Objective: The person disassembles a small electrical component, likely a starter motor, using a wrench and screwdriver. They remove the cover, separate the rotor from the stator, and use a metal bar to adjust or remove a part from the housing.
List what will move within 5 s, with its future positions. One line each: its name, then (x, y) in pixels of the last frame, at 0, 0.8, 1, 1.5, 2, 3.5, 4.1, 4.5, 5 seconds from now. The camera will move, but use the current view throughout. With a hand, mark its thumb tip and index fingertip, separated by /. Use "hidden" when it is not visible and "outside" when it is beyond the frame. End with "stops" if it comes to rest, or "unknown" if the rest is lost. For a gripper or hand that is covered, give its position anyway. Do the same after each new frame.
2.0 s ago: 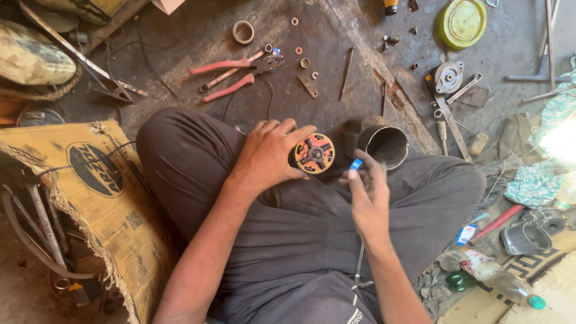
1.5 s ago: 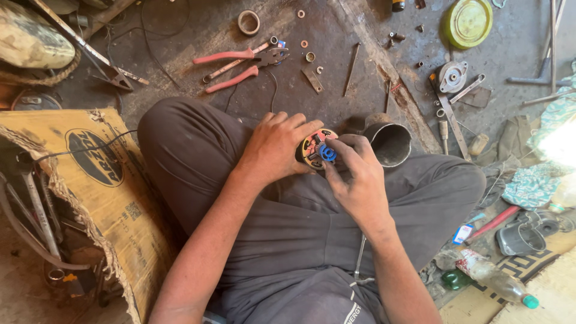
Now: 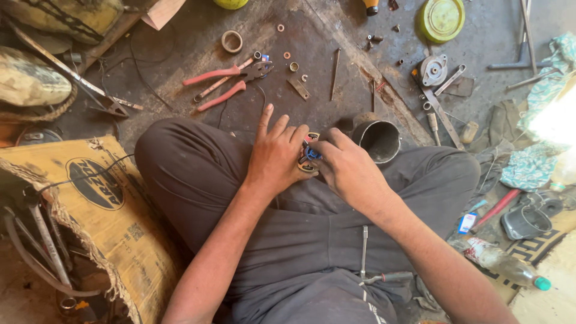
cylindrical stator housing with brush plate: (309, 155) (309, 159) (310, 157) (311, 157) (311, 157) (461, 151) (457, 129) (482, 178) (492, 206)
small blue plastic retainer: (311, 153) (309, 153) (310, 152) (312, 153) (312, 152) (511, 134) (487, 152) (473, 162) (431, 105)
left hand: (317, 168)/(305, 130) (318, 170)/(309, 133) (320, 173)/(308, 131) (314, 175)/(308, 129) (315, 176)/(309, 129) (278, 158)/(296, 127) (277, 156)/(298, 127) (261, 131)/(264, 111) (285, 154)/(301, 130)
right hand: (318, 167)/(313, 146) (323, 170)/(315, 149) (323, 168)/(317, 150) (316, 169)/(314, 140) (315, 169)/(312, 139) (445, 180)/(470, 121) (493, 144)/(435, 111) (502, 198)/(438, 157) (521, 219)/(460, 174)

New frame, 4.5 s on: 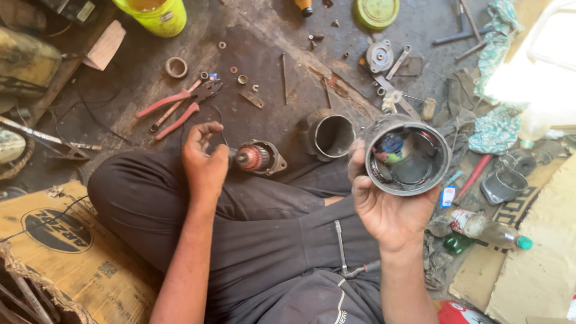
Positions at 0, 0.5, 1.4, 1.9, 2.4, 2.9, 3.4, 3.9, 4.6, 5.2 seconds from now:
cylindrical stator housing with brush plate: (405, 157) (428, 182) (327, 60) (268, 27) (266, 23) stops
small blue plastic retainer: (392, 143) (358, 93) (328, 47) (267, 21) (267, 14) stops
starter drive housing with rotor and solenoid: (252, 158) (264, 153) (272, 158) (272, 154) (279, 150) (289, 150) (320, 142) (323, 143) (335, 136) (337, 136)
long steel T-handle socket wrench: (472, 20) (472, 20) (472, 20) (472, 20) (472, 20) (472, 20) (472, 20) (472, 20) (453, 0) (471, 62)
left hand: (221, 147)/(219, 128) (247, 166)/(259, 139) (248, 171)/(248, 147) (257, 166)/(255, 144) (275, 166)/(265, 135) (293, 170)/(285, 149) (336, 127)/(315, 113) (312, 137)/(299, 130) (320, 157)/(330, 120) (329, 157)/(332, 124)
right hand: (444, 170)/(381, 142) (467, 187)/(409, 154) (312, 77)/(346, 40) (266, 51)/(284, 9) (385, 176)/(402, 157) (360, 236)/(371, 224) (337, 215)/(365, 176) (343, 165)/(346, 126) (463, 33)/(483, 14) (526, 76)/(526, 75)

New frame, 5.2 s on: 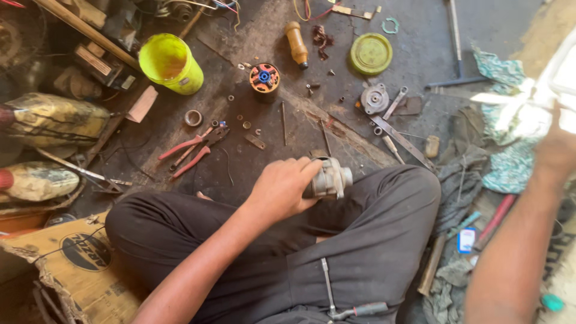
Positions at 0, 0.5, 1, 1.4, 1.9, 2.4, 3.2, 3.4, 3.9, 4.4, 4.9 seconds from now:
starter drive housing with rotor and solenoid: (324, 179) (326, 181) (333, 177) (329, 174) stops
long steel T-handle socket wrench: (486, 97) (424, 174) (407, 158) (407, 155) (389, 130) (383, 137) (388, 141) (390, 148) (395, 152) (391, 147) (397, 143)
left hand: (318, 199)/(319, 167) (325, 200)/(322, 168) (326, 196)/(326, 164) (329, 189)/(324, 162) (319, 176)/(320, 152) (316, 184)/(321, 153) (331, 184)/(317, 162) (330, 185)/(319, 159) (332, 187)/(319, 159) (337, 184)/(318, 159) (337, 185)/(319, 159)
right hand: (551, 109)/(553, 109) (515, 154)/(486, 178) (502, 143)/(478, 138) (509, 145)/(495, 148) (464, 113)/(453, 114) (445, 114)/(439, 116) (462, 141)/(447, 135) (478, 133)/(473, 146) (464, 123)/(453, 123) (475, 129)/(470, 131) (489, 154)/(465, 136)

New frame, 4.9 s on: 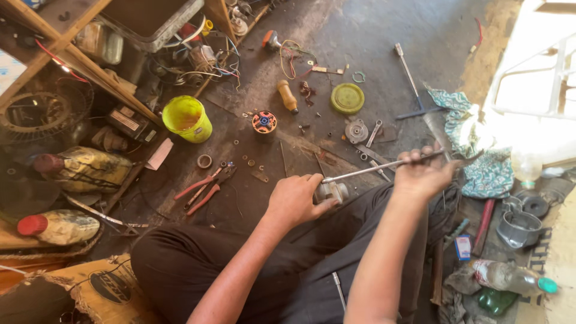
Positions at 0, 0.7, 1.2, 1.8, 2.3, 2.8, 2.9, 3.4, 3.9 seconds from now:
long steel T-handle socket wrench: (382, 167) (381, 169) (384, 176) (404, 177) (391, 192) (397, 185) (396, 187) (395, 184) (388, 192)
right hand: (458, 167)/(435, 154) (441, 137)/(437, 144) (438, 143)/(439, 158) (476, 167)/(451, 174) (452, 170)/(430, 182) (440, 173)/(429, 167) (439, 174)/(426, 170) (437, 170)/(422, 167) (426, 176)/(422, 183)

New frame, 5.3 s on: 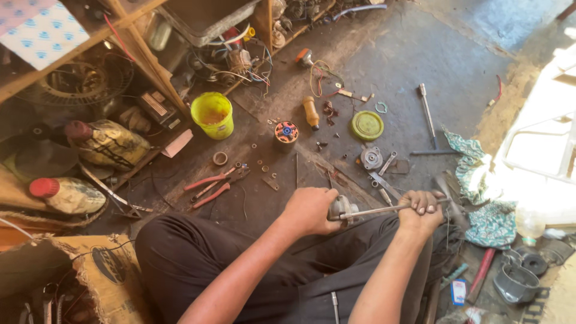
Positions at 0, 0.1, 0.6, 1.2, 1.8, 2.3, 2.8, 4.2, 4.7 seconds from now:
starter drive housing with rotor and solenoid: (339, 210) (339, 209) (341, 206) (340, 209) (341, 212) (342, 214) (341, 213) (335, 212) (327, 215)
long steel T-handle socket wrench: (392, 208) (394, 208) (395, 208) (393, 208) (398, 216) (395, 212) (392, 210) (382, 170) (382, 170)
left hand: (339, 224)/(331, 201) (347, 222)/(330, 203) (343, 201)/(341, 189) (342, 204)/(341, 194) (342, 206)/(340, 197) (342, 207)/(342, 197) (343, 207)/(342, 198) (327, 184)/(325, 186) (328, 231)/(321, 201)
right hand: (441, 192)/(444, 193) (435, 189)/(438, 191) (416, 193)/(405, 198) (413, 187)/(396, 181) (414, 206)/(403, 188) (403, 210)/(408, 182) (404, 201)/(402, 187) (330, 226)/(337, 190) (333, 227)/(334, 198)

